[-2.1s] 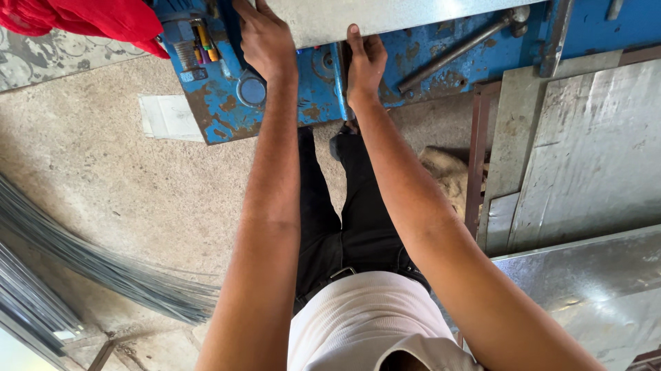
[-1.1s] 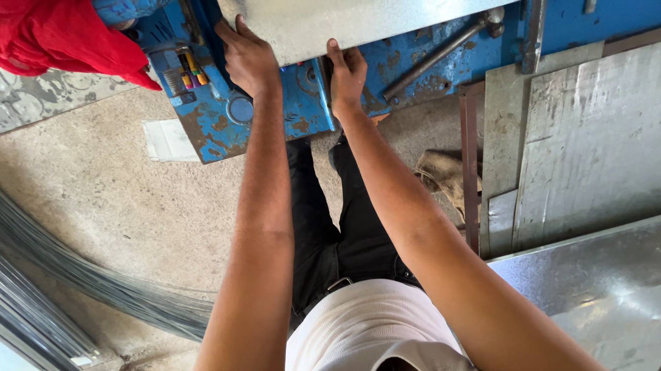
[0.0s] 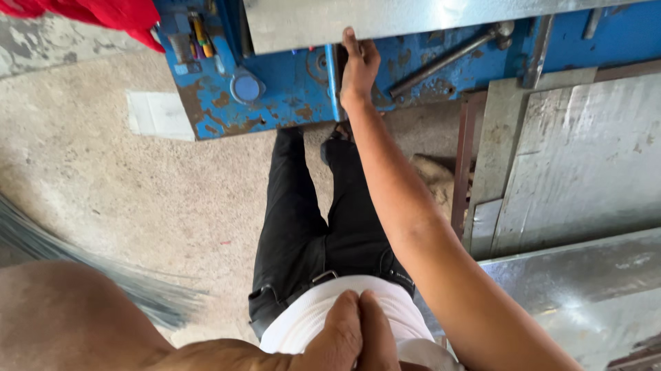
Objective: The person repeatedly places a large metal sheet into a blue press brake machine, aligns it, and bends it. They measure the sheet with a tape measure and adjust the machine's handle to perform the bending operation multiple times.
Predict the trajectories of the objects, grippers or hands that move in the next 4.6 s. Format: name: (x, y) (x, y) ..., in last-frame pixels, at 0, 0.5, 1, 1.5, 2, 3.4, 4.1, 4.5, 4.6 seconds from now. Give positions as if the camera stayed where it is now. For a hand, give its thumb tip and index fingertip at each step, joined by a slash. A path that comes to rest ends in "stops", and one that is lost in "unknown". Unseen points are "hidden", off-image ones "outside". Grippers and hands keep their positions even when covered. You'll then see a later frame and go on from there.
long galvanized metal sheet stamped AM/NS INDIA: (393, 19) (386, 27) (421, 9) (404, 10) (400, 4) outside outside outside outside
left hand: (343, 245)/(362, 227) (343, 190)/(361, 181) (291, 97)/(298, 84) (275, 33)/(268, 32) (272, 18)/(267, 15) (270, 22)/(267, 19) (279, 32)/(268, 28) (276, 39)/(274, 39) (268, 47)/(267, 46)
right hand: (349, 32)/(346, 30) (348, 35)/(347, 29) (358, 34)/(362, 58) (359, 25)/(357, 48) (357, 21)/(357, 45) (362, 18)/(364, 33) (370, 23)/(372, 38) (372, 36)/(373, 52) (364, 39)/(366, 57)

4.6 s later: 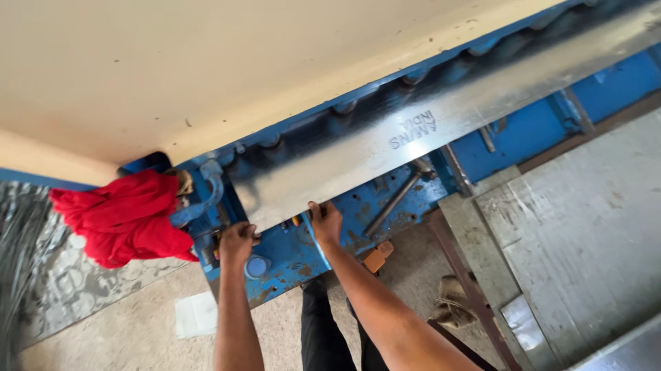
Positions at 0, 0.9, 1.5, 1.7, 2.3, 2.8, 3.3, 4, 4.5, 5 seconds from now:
long galvanized metal sheet stamped AM/NS INDIA: (415, 126) (403, 137) (402, 138) (402, 135) (403, 140) (401, 141) (401, 140) (401, 145) (383, 151) (378, 153)

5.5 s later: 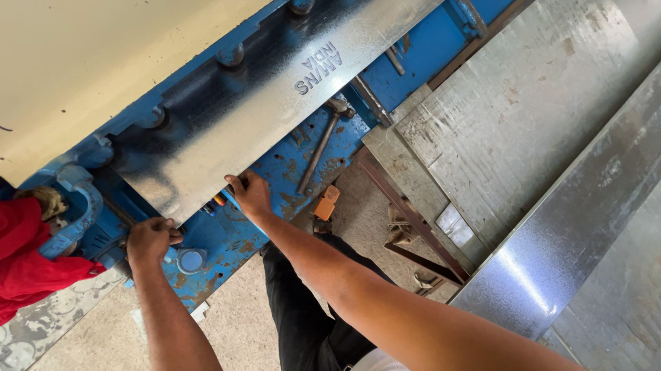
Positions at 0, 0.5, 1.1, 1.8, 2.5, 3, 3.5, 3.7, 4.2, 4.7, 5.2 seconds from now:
long galvanized metal sheet stamped AM/NS INDIA: (289, 86) (289, 83) (286, 83) (301, 75) (302, 80) (308, 82) (292, 88) stops
left hand: (170, 220)/(172, 224) (170, 220)/(170, 222) (165, 228)/(148, 222) (105, 256)/(88, 244) (104, 215)/(87, 213) (100, 200)/(76, 212) (78, 211)/(68, 213) (71, 217)/(67, 222) (67, 218)/(64, 218) stops
right hand: (227, 177)/(238, 188) (227, 176)/(237, 186) (227, 175)/(237, 185) (246, 168)/(251, 174) (243, 170)/(251, 176) (242, 171)/(247, 177) (235, 176)/(239, 184) stops

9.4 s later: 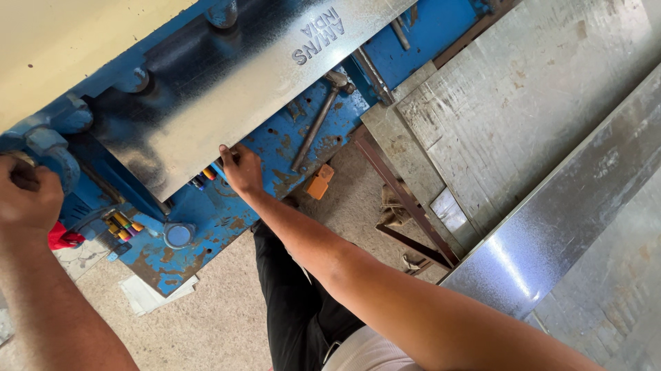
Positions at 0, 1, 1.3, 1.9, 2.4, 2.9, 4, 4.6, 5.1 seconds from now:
long galvanized metal sheet stamped AM/NS INDIA: (286, 57) (297, 49) (297, 48) (294, 46) (295, 48) (294, 48) (308, 40) (301, 36) (306, 39)
left hand: (39, 182)/(36, 184) (51, 170)/(45, 178) (54, 169)/(47, 178) (53, 169)/(44, 180) (55, 170)/(45, 178) (58, 167)/(47, 175) (54, 174)/(43, 181) (44, 188)/(37, 194) (40, 183)/(38, 177)
right hand: (221, 147)/(226, 157) (238, 141)/(240, 148) (233, 142)/(240, 150) stops

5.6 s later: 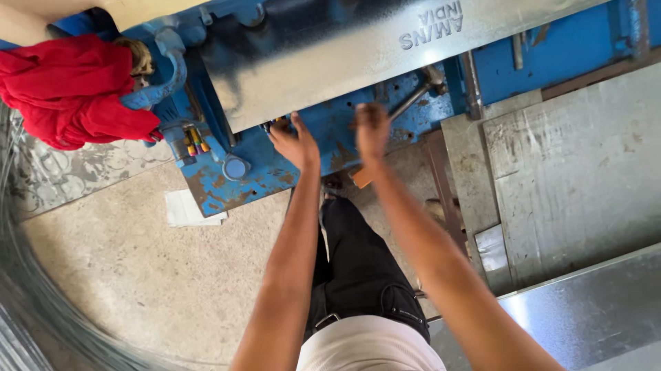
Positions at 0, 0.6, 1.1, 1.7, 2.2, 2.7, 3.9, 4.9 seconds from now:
long galvanized metal sheet stamped AM/NS INDIA: (398, 39) (379, 50) (386, 49) (392, 34) (389, 31) (396, 34) (390, 45) (396, 42)
right hand: (360, 107)/(361, 110) (388, 110)/(399, 101) (380, 109)/(380, 109) (296, 112)/(296, 116) (296, 110)/(296, 114) (297, 110)/(296, 115) (293, 119)/(292, 118) (291, 114)/(291, 118)

